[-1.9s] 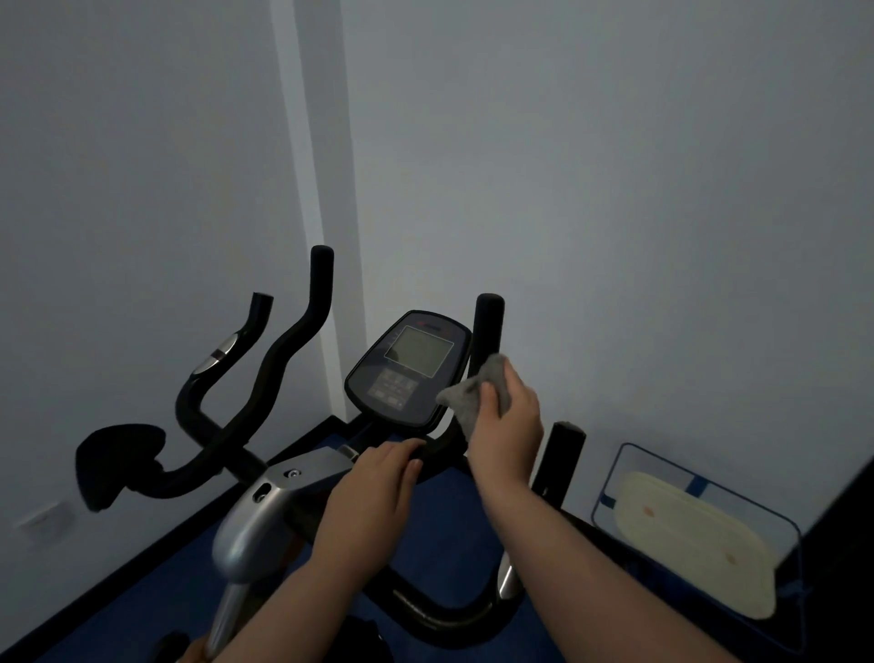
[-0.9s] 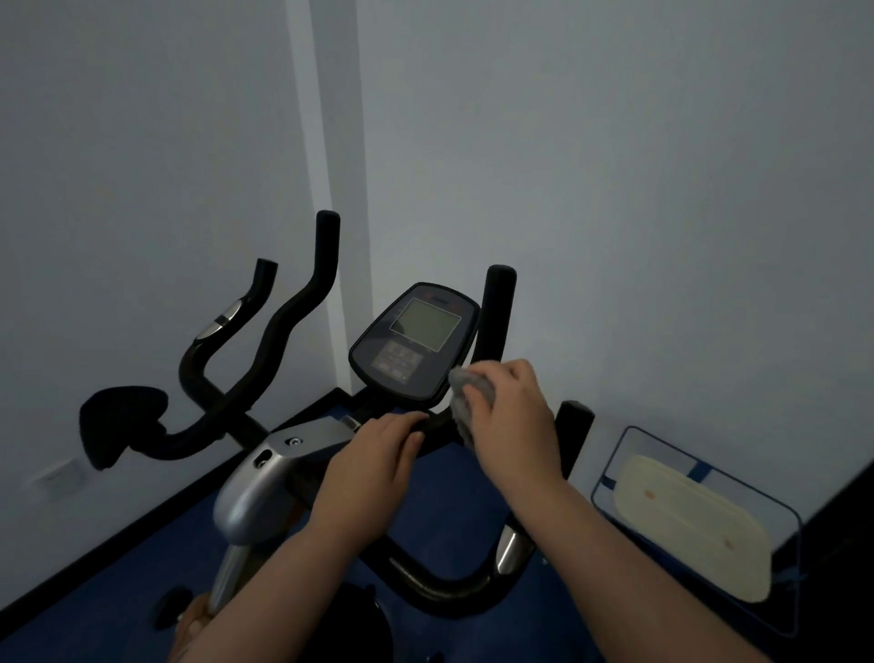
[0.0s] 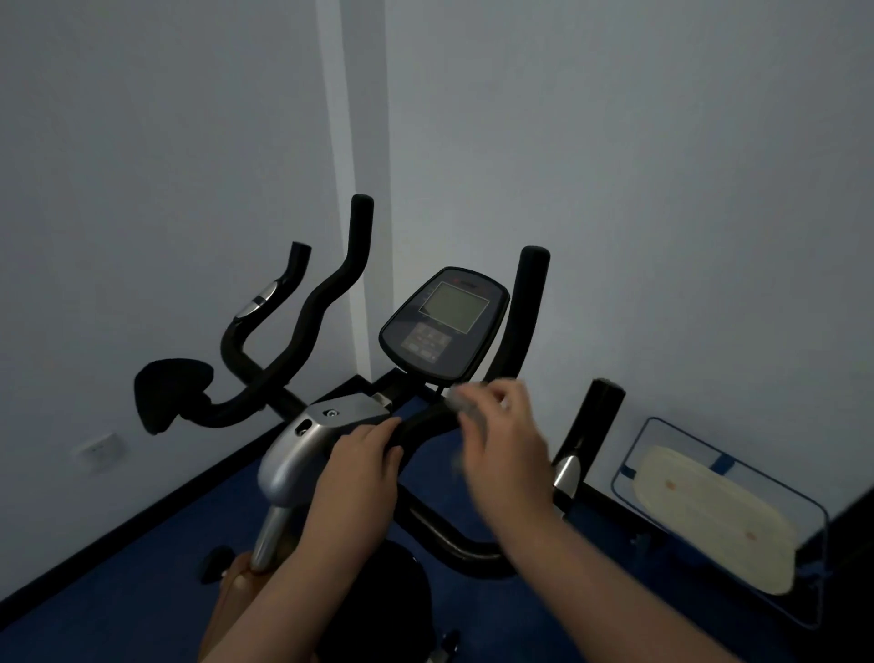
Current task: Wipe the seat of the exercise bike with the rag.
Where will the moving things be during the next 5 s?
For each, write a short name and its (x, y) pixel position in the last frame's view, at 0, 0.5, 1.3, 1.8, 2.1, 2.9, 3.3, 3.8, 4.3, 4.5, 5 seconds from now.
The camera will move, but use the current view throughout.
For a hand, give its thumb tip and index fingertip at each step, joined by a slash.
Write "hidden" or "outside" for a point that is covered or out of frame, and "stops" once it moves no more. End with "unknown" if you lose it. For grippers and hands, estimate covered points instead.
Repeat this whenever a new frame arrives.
gray rag: (464, 413) (423, 422) (521, 346) (504, 366) (516, 354) (511, 333) (457, 384) (441, 412) (395, 442) (407, 398) (418, 399)
left hand: (396, 439)/(396, 405) (397, 442)/(409, 411) (396, 444)/(396, 410) (395, 441)/(396, 407) (393, 442)/(394, 407) (395, 440)/(395, 406) (397, 435)/(402, 412) (339, 500)/(355, 472) (336, 512)/(353, 481) (335, 516)/(354, 490) (324, 529)/(340, 518)
right hand: (463, 411)/(452, 389) (421, 423)/(407, 408) (554, 335)/(568, 310) (522, 355)/(525, 332) (537, 334)/(543, 310) (514, 333)/(518, 302) (460, 380)/(447, 365) (426, 439)/(424, 385) (390, 461)/(375, 418) (408, 409)/(386, 377) (422, 405)/(404, 370)

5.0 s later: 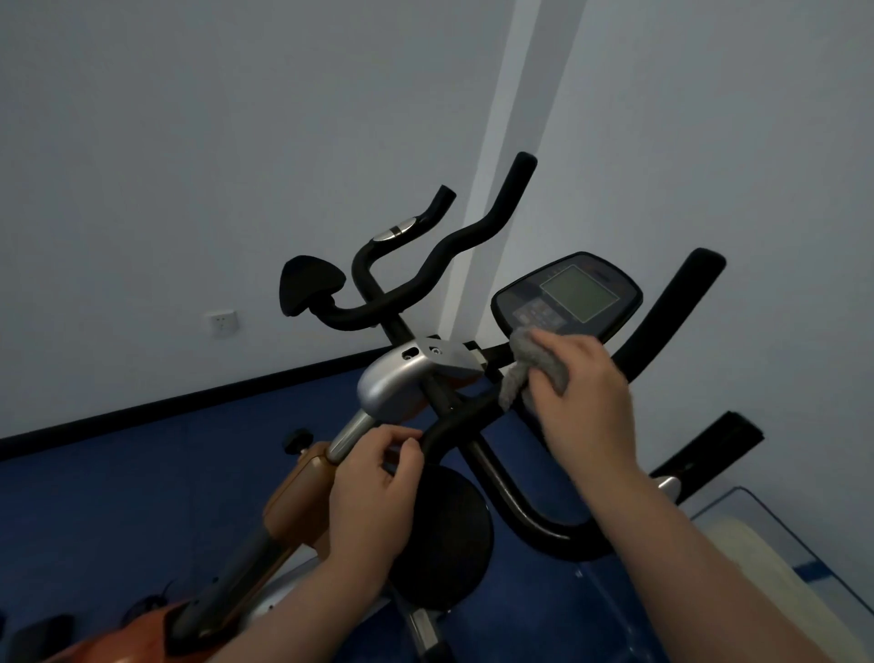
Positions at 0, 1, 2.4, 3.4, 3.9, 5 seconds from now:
gray rag: (531, 364) (511, 491) (666, 480) (757, 438) (737, 481) (607, 506)
left hand: (411, 444)/(428, 441) (440, 436)/(453, 417) (497, 475)/(508, 463) (507, 463)/(538, 472) (502, 461)/(536, 468) (521, 460)/(537, 468)
right hand: (533, 370)/(527, 331) (521, 486)/(506, 468) (656, 499)/(676, 473) (754, 423)/(771, 407) (773, 415)/(750, 426) (608, 494)/(606, 481)

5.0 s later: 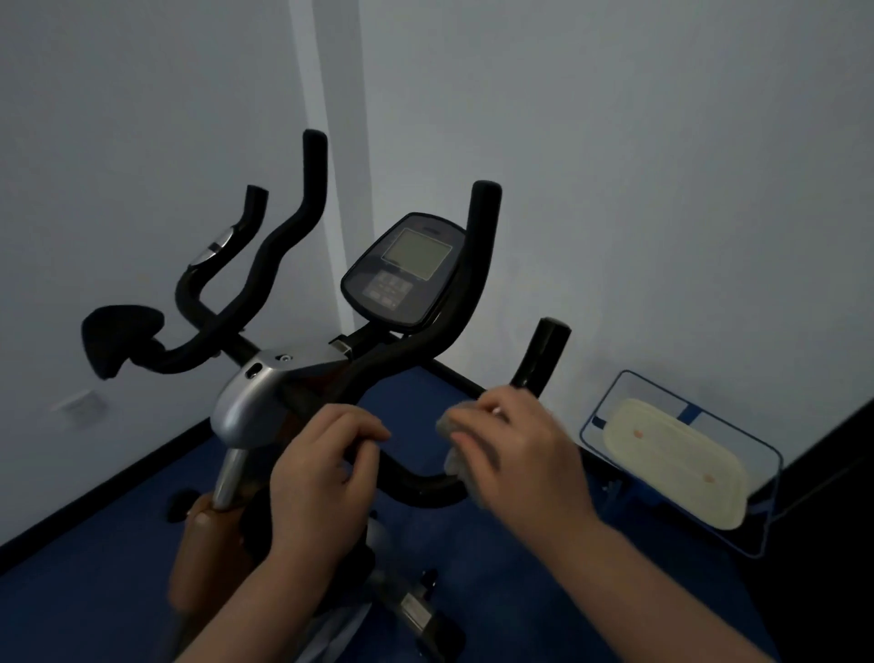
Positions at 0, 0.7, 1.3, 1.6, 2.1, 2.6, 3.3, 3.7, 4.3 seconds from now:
gray rag: (462, 444) (390, 483) (364, 456) (335, 391) (325, 416) (320, 404) (311, 404) stops
left hand: (369, 437)/(389, 437) (297, 458)/(304, 447) (297, 460)/(296, 435) (289, 459)/(293, 439) (285, 460)/(293, 447) (291, 461)/(303, 436) (291, 462)/(298, 441) stops
right hand: (460, 432)/(455, 422) (353, 467)/(344, 448) (338, 445)/(333, 431) (297, 371)/(284, 372) (276, 424)/(267, 431) (272, 401)/(264, 393) (269, 407)/(258, 404) (283, 399)/(272, 398) (278, 392)/(271, 383)

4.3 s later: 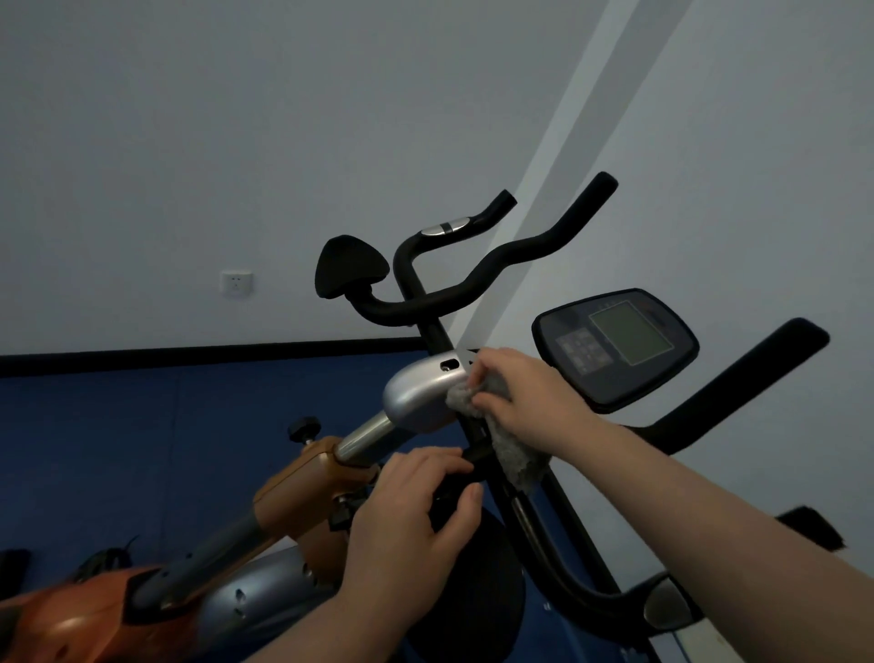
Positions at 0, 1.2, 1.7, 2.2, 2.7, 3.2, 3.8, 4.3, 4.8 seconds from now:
gray rag: (500, 427) (555, 539) (561, 561) (552, 553) (549, 548) (538, 519) (538, 562) (714, 589) (747, 617)
left hand: (480, 490)/(481, 472) (476, 492)/(481, 490) (477, 490)/(480, 507) (474, 496)/(481, 500) (478, 476)/(494, 463) (469, 479)/(491, 472) (511, 500)/(522, 496) (511, 502)/(523, 502) (496, 500)/(519, 503)
right hand: (469, 399)/(470, 389) (559, 549)/(538, 514) (539, 559)/(539, 542) (531, 557)/(531, 537) (535, 548)/(528, 525) (528, 511)/(524, 488) (556, 574)/(534, 554) (691, 585)/(712, 555) (734, 584)/(765, 562)

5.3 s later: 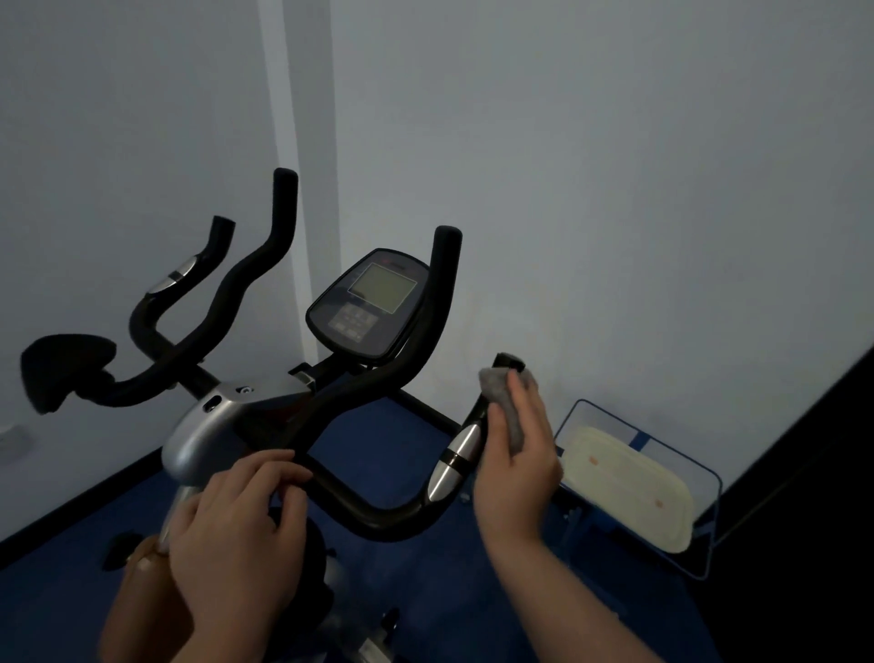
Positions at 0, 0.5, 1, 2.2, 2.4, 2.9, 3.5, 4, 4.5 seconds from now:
gray rag: (503, 401) (439, 465) (405, 502) (396, 507) (421, 503) (441, 481) (415, 493) (390, 493) (348, 470)
left hand: (293, 498)/(309, 482) (291, 480)/(306, 480) (286, 484)/(301, 481) (286, 490)/(302, 486) (284, 491)/(300, 487) (282, 491)/(298, 488) (284, 487)/(299, 487) (285, 491)/(299, 489) (269, 494)/(280, 503)
right hand: (488, 407)/(517, 369) (431, 489)/(427, 440) (369, 529)/(377, 504) (378, 524)/(392, 507) (412, 515)/(415, 495) (427, 493)/(420, 472) (387, 494)/(412, 498) (364, 504)/(401, 519) (352, 489)/(327, 467)

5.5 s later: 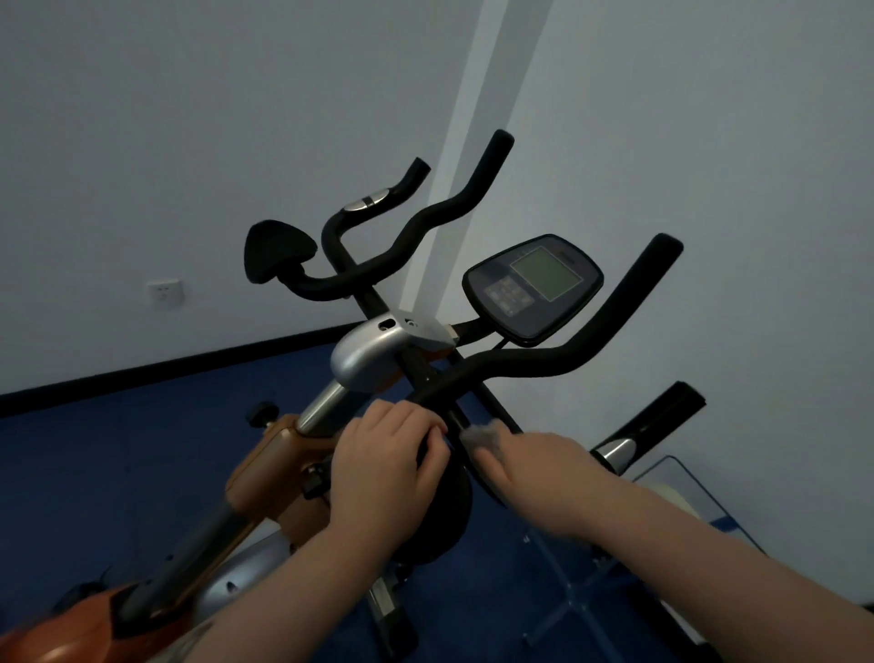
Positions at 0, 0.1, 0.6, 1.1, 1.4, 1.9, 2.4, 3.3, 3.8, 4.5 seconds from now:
gray rag: (486, 440) (495, 453) (482, 436) (496, 465) (515, 481) (614, 433) (631, 429) (629, 423) (503, 472) (472, 440)
left hand: (434, 430)/(439, 437) (433, 427)/(438, 435) (437, 422)/(434, 435) (460, 434)/(457, 444) (452, 436)/(451, 448) (451, 437)/(452, 447) (450, 437)/(451, 448) (451, 433)/(453, 445) (440, 428)/(440, 436) (438, 425)/(434, 435)
right hand: (473, 450)/(475, 441) (484, 465)/(487, 457) (466, 438)/(470, 437) (480, 473)/(494, 465) (514, 482)/(521, 479) (606, 430)/(608, 431) (633, 421)/(635, 416) (627, 412)/(635, 418) (518, 503)/(503, 477) (455, 420)/(454, 417)

